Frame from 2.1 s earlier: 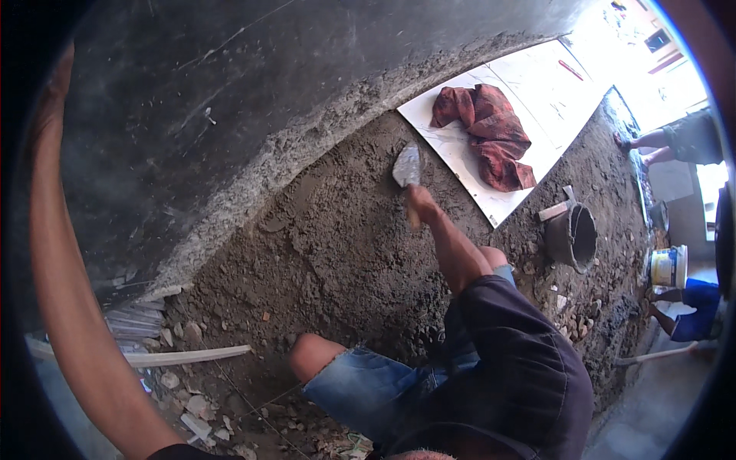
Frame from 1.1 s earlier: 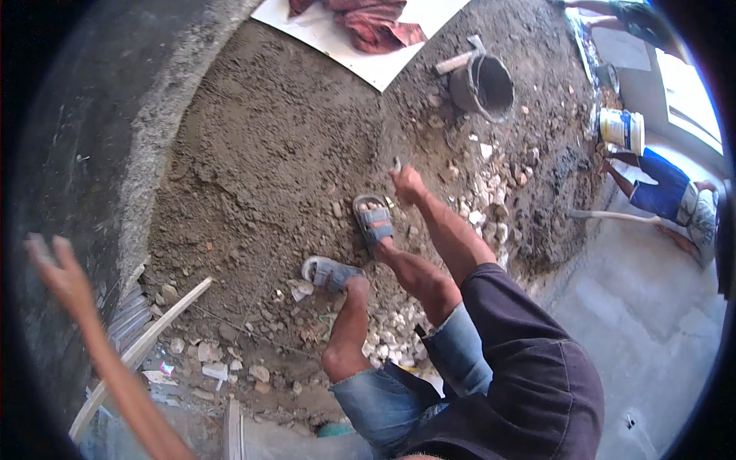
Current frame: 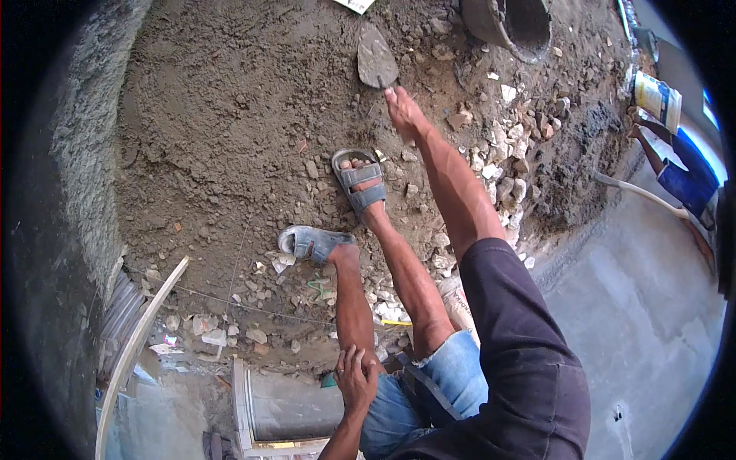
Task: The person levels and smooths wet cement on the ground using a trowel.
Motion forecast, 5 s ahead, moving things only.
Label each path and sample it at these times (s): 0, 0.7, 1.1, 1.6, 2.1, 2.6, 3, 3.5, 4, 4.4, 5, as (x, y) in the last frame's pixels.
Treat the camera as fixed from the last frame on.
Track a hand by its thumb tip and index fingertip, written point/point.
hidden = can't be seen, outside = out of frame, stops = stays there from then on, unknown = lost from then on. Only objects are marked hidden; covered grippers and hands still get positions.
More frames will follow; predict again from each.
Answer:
metal trowel with wooden handle: (382, 76) (400, 72) stops
left hand: (372, 364)/(362, 351) (343, 364)/(332, 352) (360, 394)/(339, 363) (309, 440)/(283, 412) (278, 413)/(280, 409) (263, 424)/(261, 414) outside outside outside outside (487, 349)/(468, 333)
right hand: (385, 91)/(391, 96) (431, 238)/(437, 235) (481, 303)/(480, 296) (519, 325)/(512, 319) (498, 400)/(492, 380) (447, 400)/(441, 386) (503, 396)/(503, 381) (496, 355)/(492, 350) (516, 333)/(512, 328) (550, 342)/(542, 333) (477, 184)/(472, 163)

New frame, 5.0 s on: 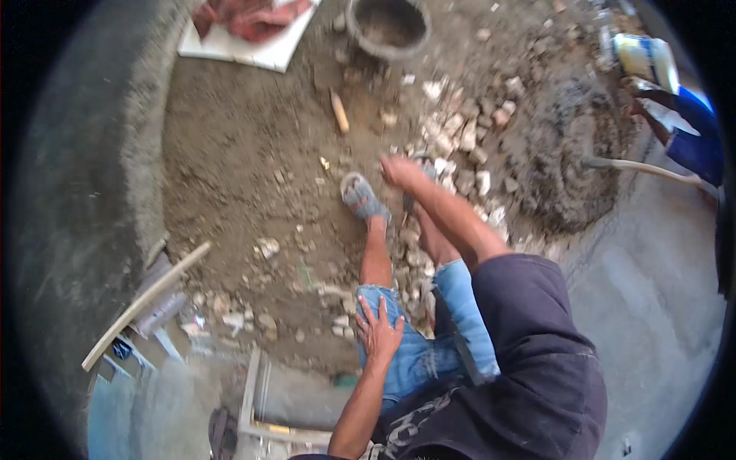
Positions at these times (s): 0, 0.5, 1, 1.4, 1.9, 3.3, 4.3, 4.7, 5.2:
metal trowel with wooden handle: (333, 95) (344, 110) (355, 131) (370, 141) (559, 235) (558, 152) (393, 147) (229, 183) (520, 175)
left hand: (402, 330)/(383, 310) (399, 325)/(383, 308) (368, 319)/(356, 305) (358, 315)/(347, 301) (390, 290)/(366, 283) (461, 292)/(442, 291) (415, 281)/(400, 281) (406, 281)/(392, 281) (424, 288)/(408, 289)
right hand: (386, 176)/(379, 160) (354, 130)/(352, 124) (382, 169)/(382, 159) (384, 173)/(389, 162) (547, 254)/(555, 253) (551, 161)/(549, 163) (432, 174)/(431, 159) (253, 196)/(256, 191) (531, 191)/(536, 184)

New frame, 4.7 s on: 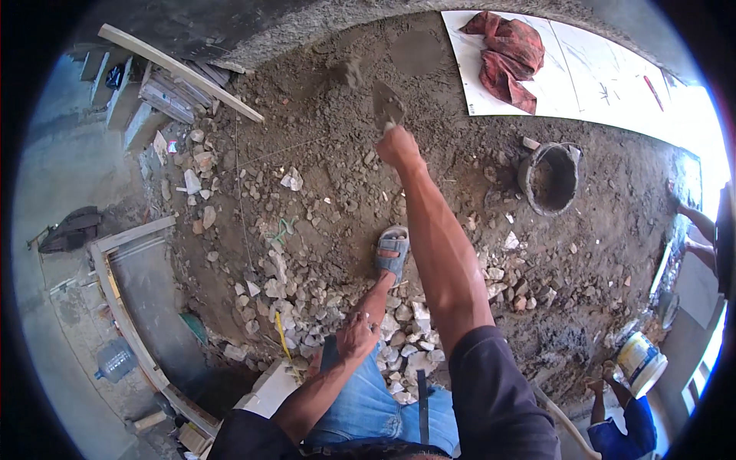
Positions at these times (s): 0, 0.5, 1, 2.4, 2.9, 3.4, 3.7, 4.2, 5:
metal trowel with wooden handle: (390, 113) (496, 353) (497, 413) (503, 381) (503, 354) (429, 116) (474, 235) (500, 410) (489, 392)
left hand: (375, 325)/(363, 312) (372, 343)/(361, 330) (364, 347)/(357, 330) (374, 344)/(365, 329) (376, 341)/(364, 328) (385, 334)/(375, 324) (381, 337)/(372, 325) (370, 344)/(363, 329) (369, 347)/(363, 333)
right hand: (388, 142)/(390, 143) (491, 370)/(497, 370) (487, 409)/(486, 415) (492, 383)/(491, 384) (491, 372)/(497, 367) (413, 151)/(418, 143) (465, 267)/(474, 260) (489, 415)/(490, 420) (481, 394)/(485, 396)

